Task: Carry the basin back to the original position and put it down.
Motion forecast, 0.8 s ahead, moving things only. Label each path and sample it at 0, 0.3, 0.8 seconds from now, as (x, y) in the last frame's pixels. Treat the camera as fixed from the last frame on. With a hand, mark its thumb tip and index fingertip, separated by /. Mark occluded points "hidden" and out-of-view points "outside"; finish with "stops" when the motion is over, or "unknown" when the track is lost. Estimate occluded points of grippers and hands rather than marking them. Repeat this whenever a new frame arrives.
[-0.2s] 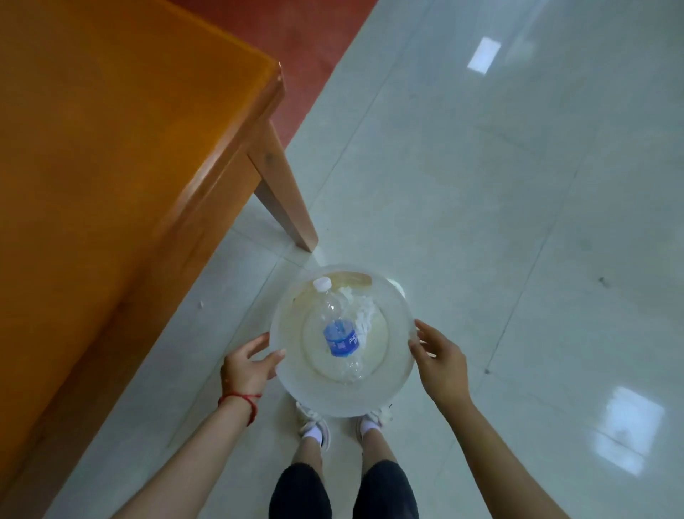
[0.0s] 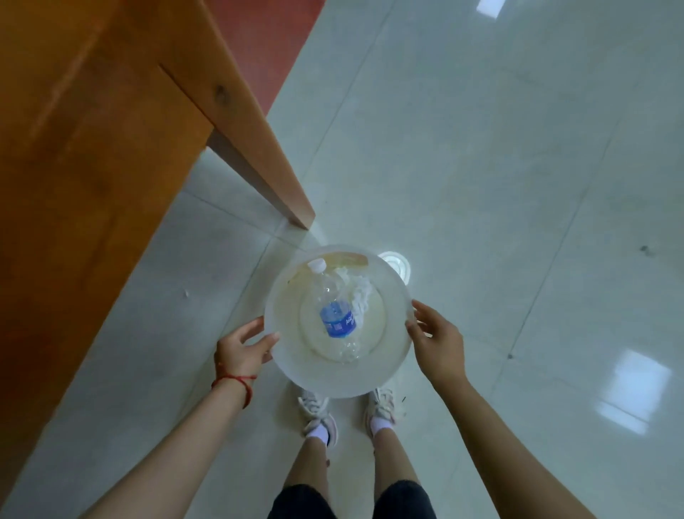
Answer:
translucent plastic basin with a bottle and scraps inside: (338, 321) (335, 289) (332, 276)
left hand: (278, 335)/(264, 317) (288, 300)/(276, 288) (293, 282)/(281, 272)
right hand: (408, 317)/(406, 300) (387, 290)/(389, 278) (376, 283)/(378, 270)

